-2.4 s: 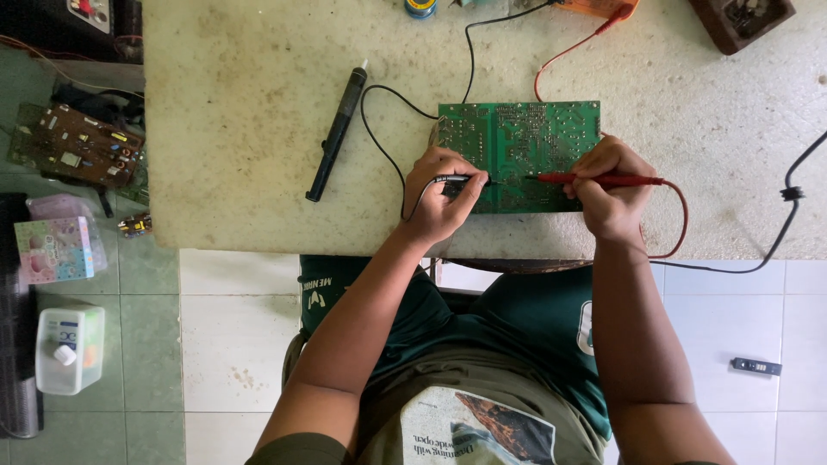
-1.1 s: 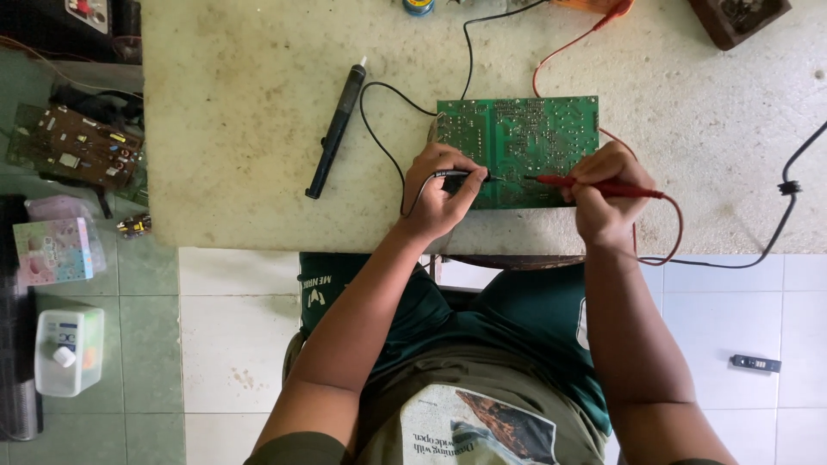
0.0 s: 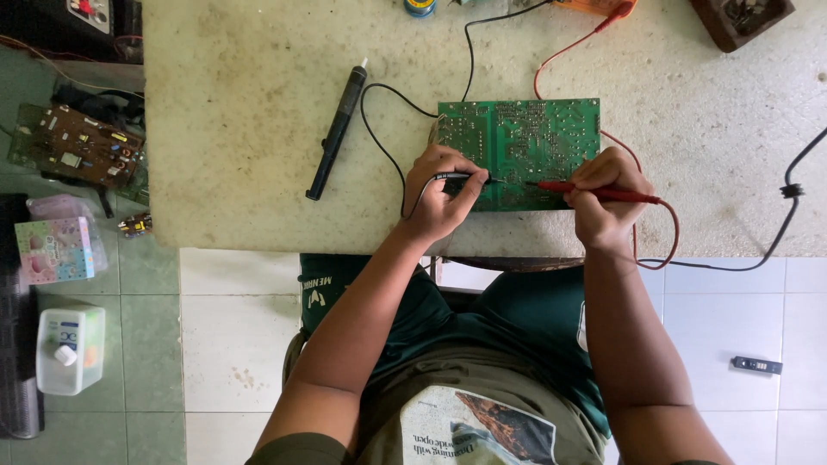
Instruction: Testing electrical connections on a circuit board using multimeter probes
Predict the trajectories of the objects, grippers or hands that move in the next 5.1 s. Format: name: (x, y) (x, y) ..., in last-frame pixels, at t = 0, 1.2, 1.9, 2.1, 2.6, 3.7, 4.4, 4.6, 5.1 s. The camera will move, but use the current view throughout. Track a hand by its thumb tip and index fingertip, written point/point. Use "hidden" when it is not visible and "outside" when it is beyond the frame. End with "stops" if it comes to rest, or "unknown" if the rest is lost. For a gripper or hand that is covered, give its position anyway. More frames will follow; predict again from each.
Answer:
red multimeter probe: (593, 191) (593, 190) (611, 185) stops
right hand: (588, 195)/(589, 192) (587, 194)/(590, 189) (608, 189)/(608, 184) (600, 188)/(605, 185) stops

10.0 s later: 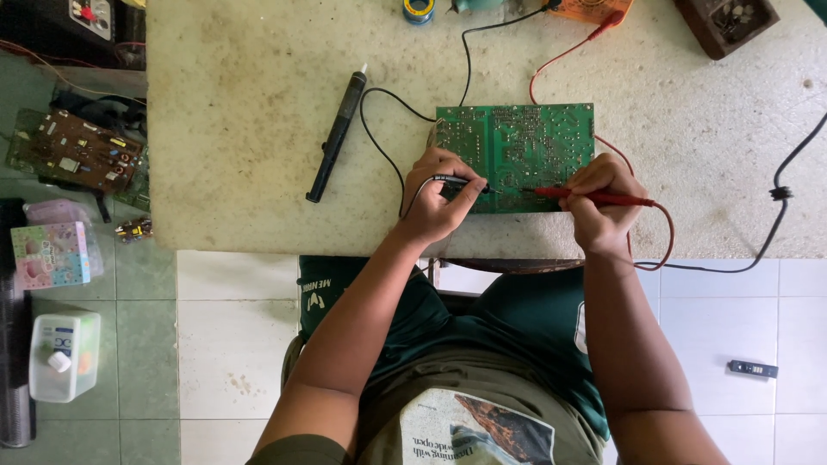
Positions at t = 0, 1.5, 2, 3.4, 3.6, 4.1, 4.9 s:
red multimeter probe: (588, 195) (588, 196) (587, 195) (588, 195) (588, 194) (606, 186) (608, 186)
right hand: (585, 199)/(584, 196) (585, 198)/(584, 195) (585, 197)/(584, 194) (585, 197)/(585, 194) (584, 197)/(584, 194) (598, 188)/(602, 185) (603, 186)/(604, 183)

